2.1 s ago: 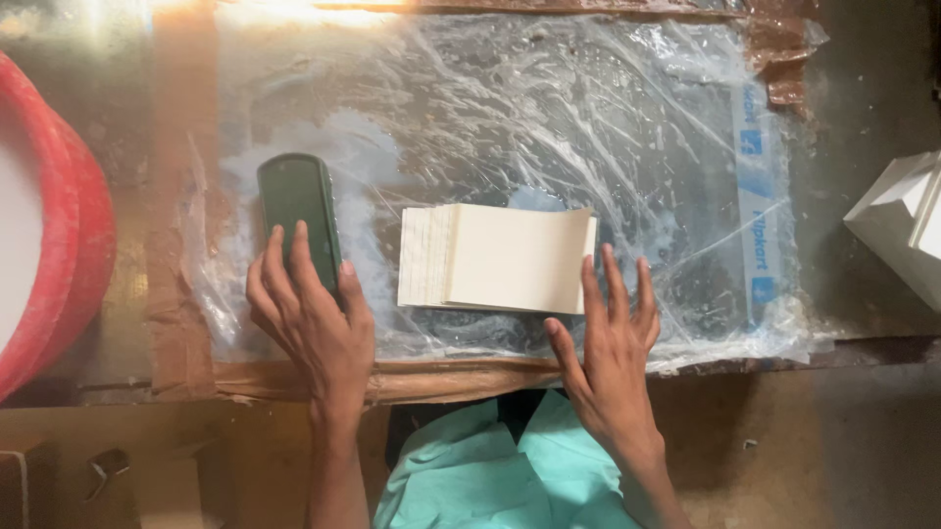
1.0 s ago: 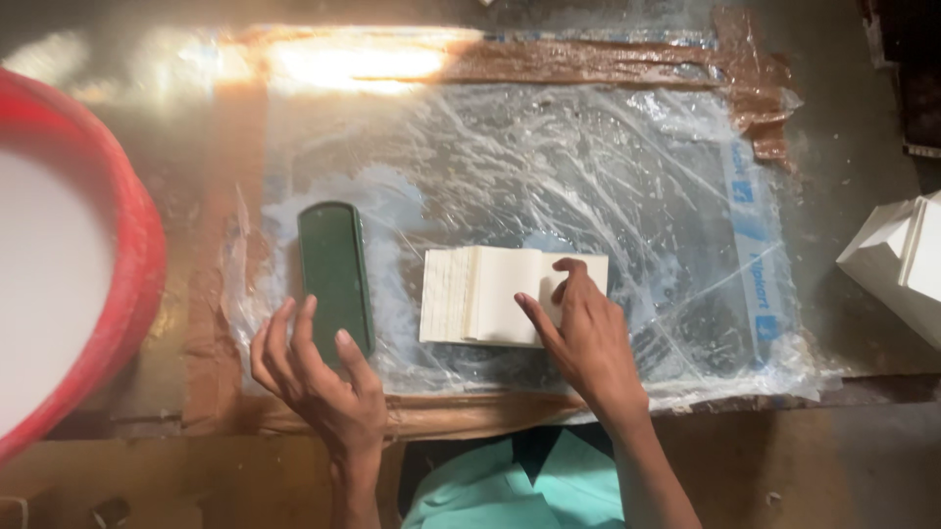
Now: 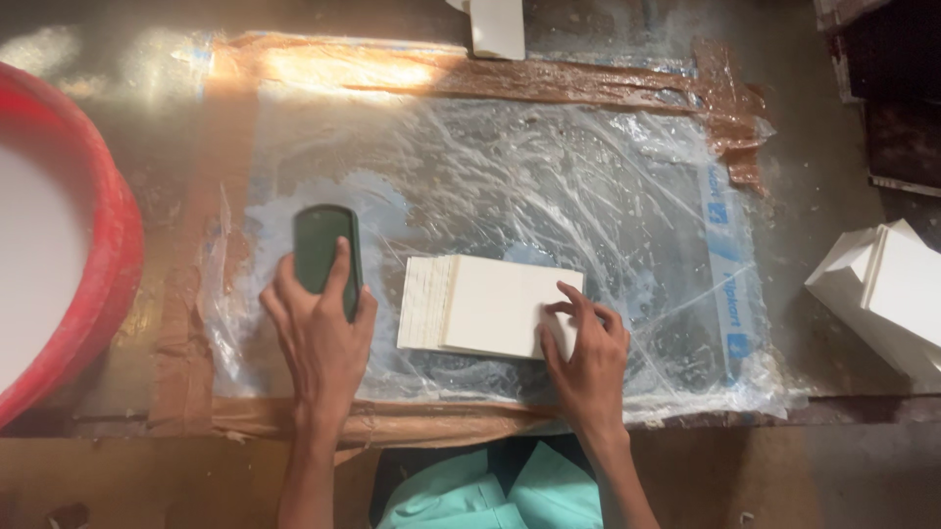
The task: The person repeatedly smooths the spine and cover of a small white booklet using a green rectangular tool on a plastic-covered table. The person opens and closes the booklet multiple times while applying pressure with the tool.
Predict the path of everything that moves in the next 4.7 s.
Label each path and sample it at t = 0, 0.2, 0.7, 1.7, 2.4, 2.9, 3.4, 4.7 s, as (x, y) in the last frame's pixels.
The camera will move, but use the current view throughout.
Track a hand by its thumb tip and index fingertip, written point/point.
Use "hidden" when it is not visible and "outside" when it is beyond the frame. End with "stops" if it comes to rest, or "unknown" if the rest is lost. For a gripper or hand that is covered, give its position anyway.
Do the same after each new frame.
green rectangular tool: (328, 276) (380, 270) (376, 295) (331, 288) (319, 285) (317, 278) (314, 287) (535, 308)
white folded paper cover: (512, 309) (512, 309) (512, 309) (512, 309) (517, 306) (505, 301) (476, 149) hidden
left hand: (370, 293)/(347, 248) (419, 298)/(405, 246) (423, 306)/(409, 251) (365, 294)/(317, 250) (359, 297)/(314, 257) (357, 295)/(312, 253) (356, 294)/(312, 254) (589, 319)/(572, 265)
right hand: (544, 332)/(562, 287) (550, 333)/(574, 287) (516, 358)/(582, 286) (560, 367)/(594, 323) (493, 315)/(480, 288) (535, 316)/(564, 284) (486, 276)/(506, 210) (446, 355)/(453, 289)

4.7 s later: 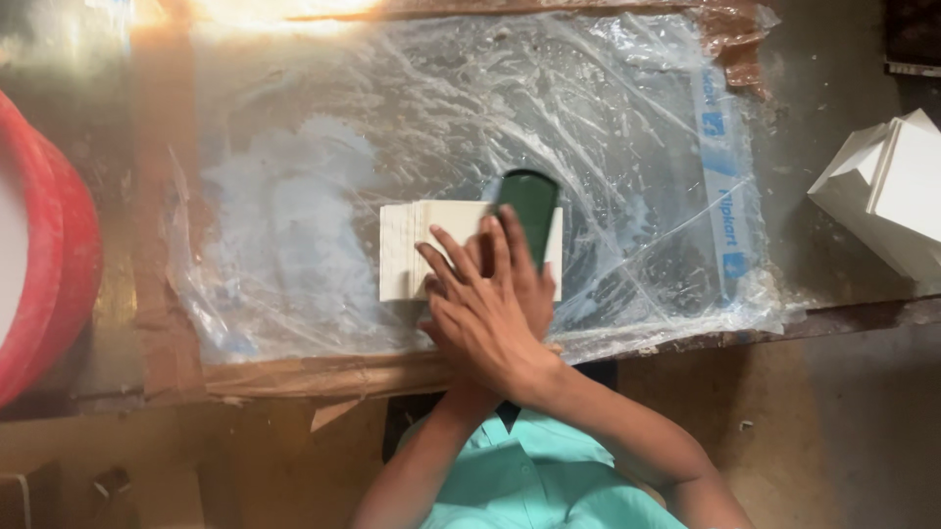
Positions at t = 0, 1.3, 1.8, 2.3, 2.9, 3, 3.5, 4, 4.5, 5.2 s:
green rectangular tool: (516, 247) (270, 228) (276, 225) (265, 233) (479, 235) (475, 238) (504, 251) (535, 216) (286, 232) (284, 227)
white folded paper cover: (494, 253) (481, 249) (464, 242) (436, 55) outside stops
left hand: (575, 255)/(554, 200) (317, 246)/(262, 206) (323, 244)/(266, 204) (313, 242)/(259, 204) (505, 266)/(505, 197) (502, 274)/(508, 204) (546, 278)/(538, 224) (554, 233)/(522, 194) (338, 253)/(284, 210) (335, 248)/(281, 201)
right hand: (427, 302)/(426, 233) (474, 270)/(442, 241) (482, 289)/(484, 256) (453, 241)/(466, 166) (525, 275)/(558, 232) (523, 279)/(559, 233) (413, 303)/(429, 241) (492, 343)/(547, 251) (525, 309)/(576, 254) (462, 259)/(468, 219)

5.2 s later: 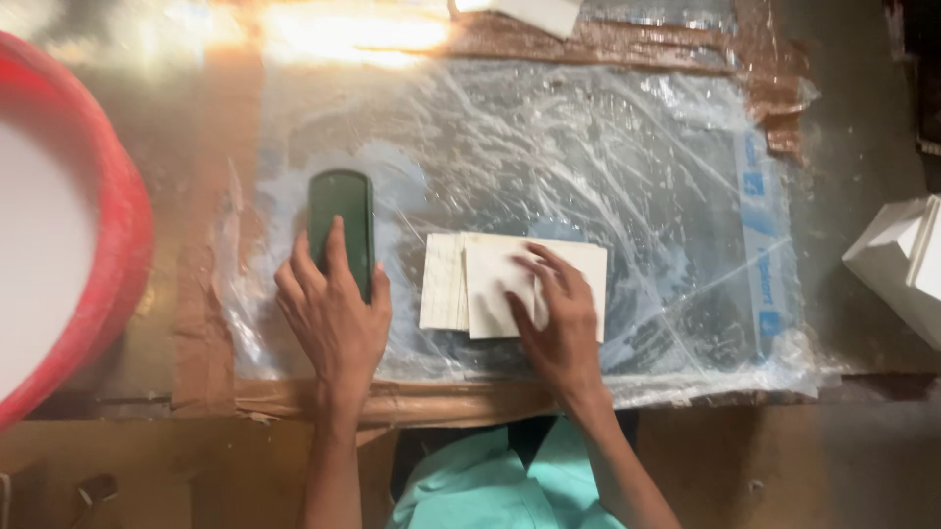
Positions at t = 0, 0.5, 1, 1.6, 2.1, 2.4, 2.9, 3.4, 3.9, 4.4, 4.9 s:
green rectangular tool: (341, 247) (342, 243) (559, 276) (555, 280) (466, 220) (346, 243) (355, 254) (355, 254) (355, 254) (350, 237) (428, 277)
white folded paper cover: (535, 291) (515, 52) stops
white folded paper cover: hidden (536, 288) (536, 288) (536, 288) (536, 288) (536, 288) (536, 288) (544, 293) (502, 116) outside outside
left hand: (378, 269)/(333, 219) (381, 265)/(337, 215) (560, 313)/(574, 261) (598, 302)/(589, 247) (494, 258)/(450, 196) (384, 261)/(332, 219) (463, 305)/(473, 296) (399, 354)/(428, 315) (380, 369)/(406, 327) (393, 258)/(346, 203) (461, 311)/(451, 247)
right hand: (504, 292)/(515, 254) (499, 276)/(535, 185) (564, 314)/(607, 261) (460, 313)/(467, 270) (579, 333)/(636, 272) (564, 347)/(606, 298) (557, 349)/(607, 296) (521, 313)/(503, 278) (508, 282)/(535, 204) (555, 314)/(580, 260) (546, 316)/(596, 269)

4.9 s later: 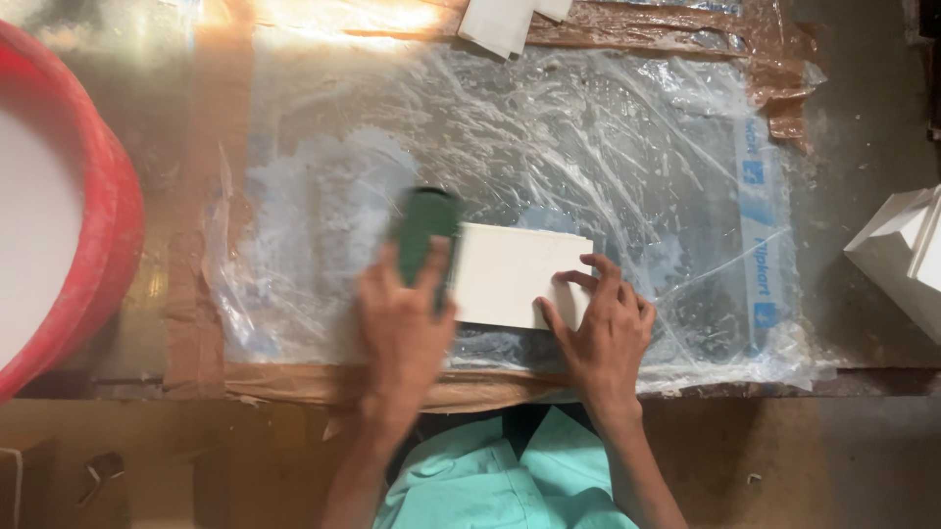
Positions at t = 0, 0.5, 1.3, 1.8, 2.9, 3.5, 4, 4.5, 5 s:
green rectangular tool: (421, 264) (556, 268) (317, 228) (317, 228) (410, 229) (511, 283) (679, 283) (346, 226) (346, 226)
white folded paper cover: (523, 278) (523, 278) (523, 278) (524, 275) (445, 43) hidden hidden hidden hidden
left hand: (455, 299)/(444, 236) (585, 313)/(577, 255) (393, 268)/(378, 228) (383, 330)/(393, 293) (446, 269)/(427, 209) (526, 332)/(510, 275) (666, 333)/(685, 275) (424, 280)/(431, 259) (373, 327)/(391, 290)
right hand: (540, 304)/(590, 255) (468, 328)/(473, 278) (565, 341)/(613, 293) (507, 289)/(487, 253) (562, 314)/(595, 262) (460, 381)/(482, 307) (475, 368)/(503, 282) (555, 339)/(606, 290) (512, 289)/(492, 260)

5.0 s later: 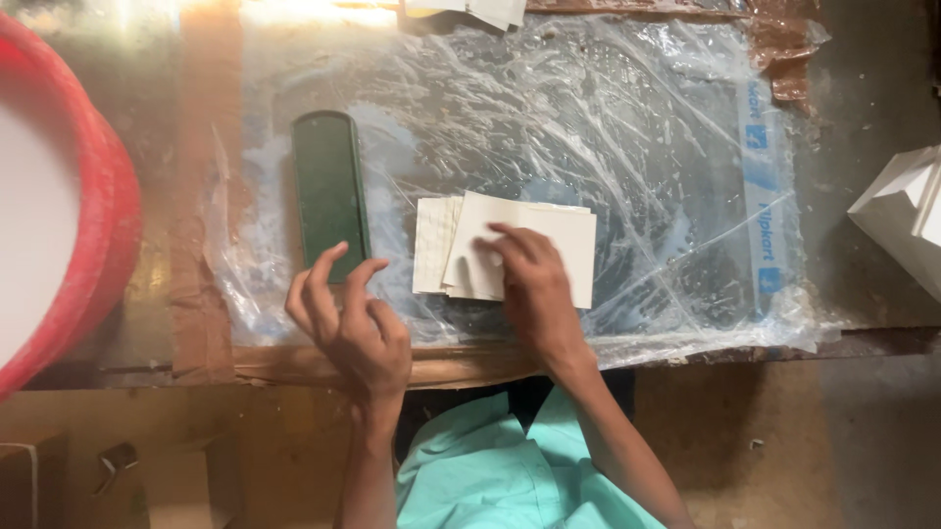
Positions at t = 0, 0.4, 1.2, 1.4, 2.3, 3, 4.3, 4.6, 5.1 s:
green rectangular tool: (329, 197) (329, 197) (525, 223) (438, 252) (515, 237) (345, 219) stops
white folded paper cover: (520, 250) (487, 97) hidden hidden hidden hidden hidden hidden hidden
white folded paper cover: hidden (526, 273) (526, 273) (526, 273) (526, 273) (547, 268) (522, 259) (520, 268) (502, 34)
left hand: (367, 305)/(383, 268) (358, 326)/(375, 294) (518, 287)/(524, 227) (458, 300)/(454, 234) (525, 282)/(492, 222) (368, 297)/(371, 269) (369, 307)/(369, 280) (385, 310)/(389, 282) (394, 289)/(395, 258)
right hand: (506, 264)/(485, 235) (502, 215)/(500, 202) (557, 292)/(593, 246) (554, 295)/(597, 253) (547, 336)/(603, 266) (548, 295)/(524, 254) (548, 288)/(550, 263) (508, 279)/(542, 244) (520, 245)/(564, 165)

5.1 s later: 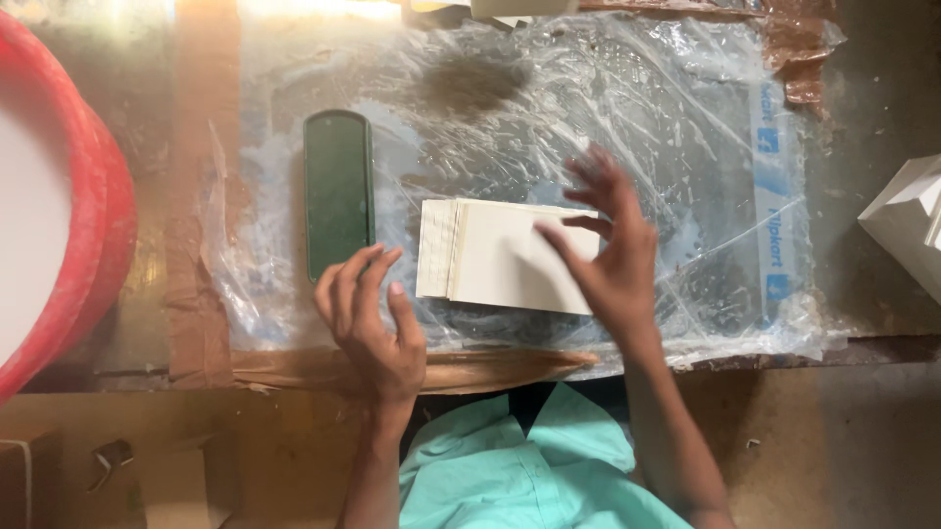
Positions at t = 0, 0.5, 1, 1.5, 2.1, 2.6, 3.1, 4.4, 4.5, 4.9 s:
green rectangular tool: (340, 197) (340, 197) (340, 197) (340, 197) (340, 197) (353, 191) (364, 248) (334, 215) stops
white folded paper cover: (522, 7) (572, 15) hidden hidden hidden hidden hidden hidden hidden hidden
white folded paper cover: (525, 257) (542, 265) stops
left hand: (398, 278)/(399, 246) (470, 223)/(493, 161) (448, 225)/(474, 156) (461, 288)/(458, 222) (429, 262)/(375, 214) (393, 223)/(376, 168) (414, 269)/(399, 216) (387, 264)/(377, 243) (396, 276)/(388, 256) (468, 311)/(494, 297)
right hand: (529, 238)/(581, 155) (504, 312)/(498, 257) (510, 312)/(533, 249) (565, 294)/(602, 253) (570, 302)/(609, 249) (564, 283)/(598, 245) (557, 293)/(608, 249) (548, 329)/(598, 273) (552, 326)/(594, 274) (568, 318)/(613, 275)

